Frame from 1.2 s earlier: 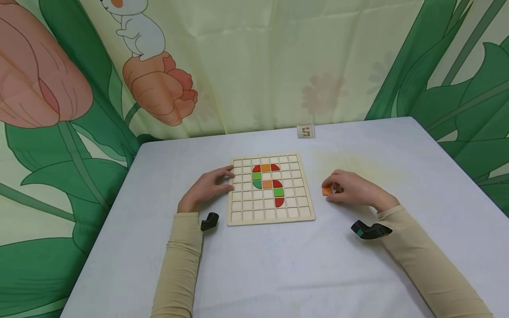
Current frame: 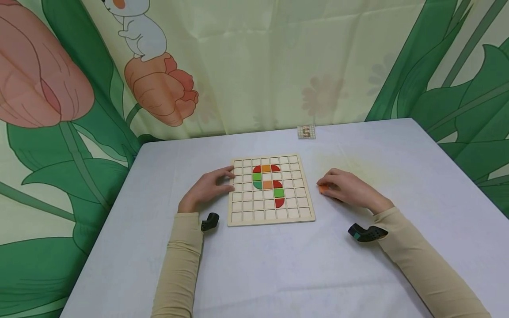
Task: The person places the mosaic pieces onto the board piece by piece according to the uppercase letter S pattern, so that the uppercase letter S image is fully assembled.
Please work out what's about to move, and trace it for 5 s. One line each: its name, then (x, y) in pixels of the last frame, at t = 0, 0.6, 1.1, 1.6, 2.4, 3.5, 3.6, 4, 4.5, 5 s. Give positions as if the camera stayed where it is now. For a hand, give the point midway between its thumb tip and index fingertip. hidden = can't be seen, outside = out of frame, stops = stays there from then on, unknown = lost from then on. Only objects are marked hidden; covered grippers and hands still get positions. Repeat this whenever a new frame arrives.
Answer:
orange square mosaic tile: (323, 189) (291, 197) (271, 203) stops
right hand: (324, 190) (291, 199) (272, 207) (270, 206) (271, 206) (340, 178) (343, 176) (345, 183) (341, 196) (335, 195)

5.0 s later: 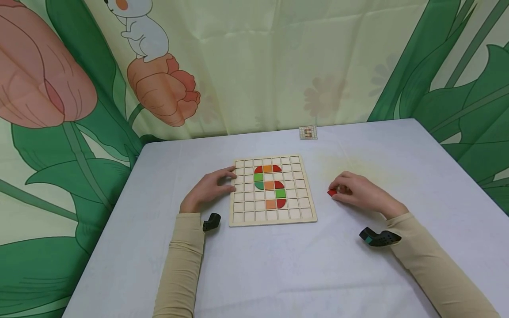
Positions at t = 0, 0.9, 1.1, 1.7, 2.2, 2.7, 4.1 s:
red quarter-circle mosaic tile: (332, 193) (327, 189) (327, 189) (320, 192) (319, 190) (291, 194) (260, 202)
right hand: (336, 195) (331, 192) (330, 191) (324, 195) (321, 193) (293, 197) (263, 206)

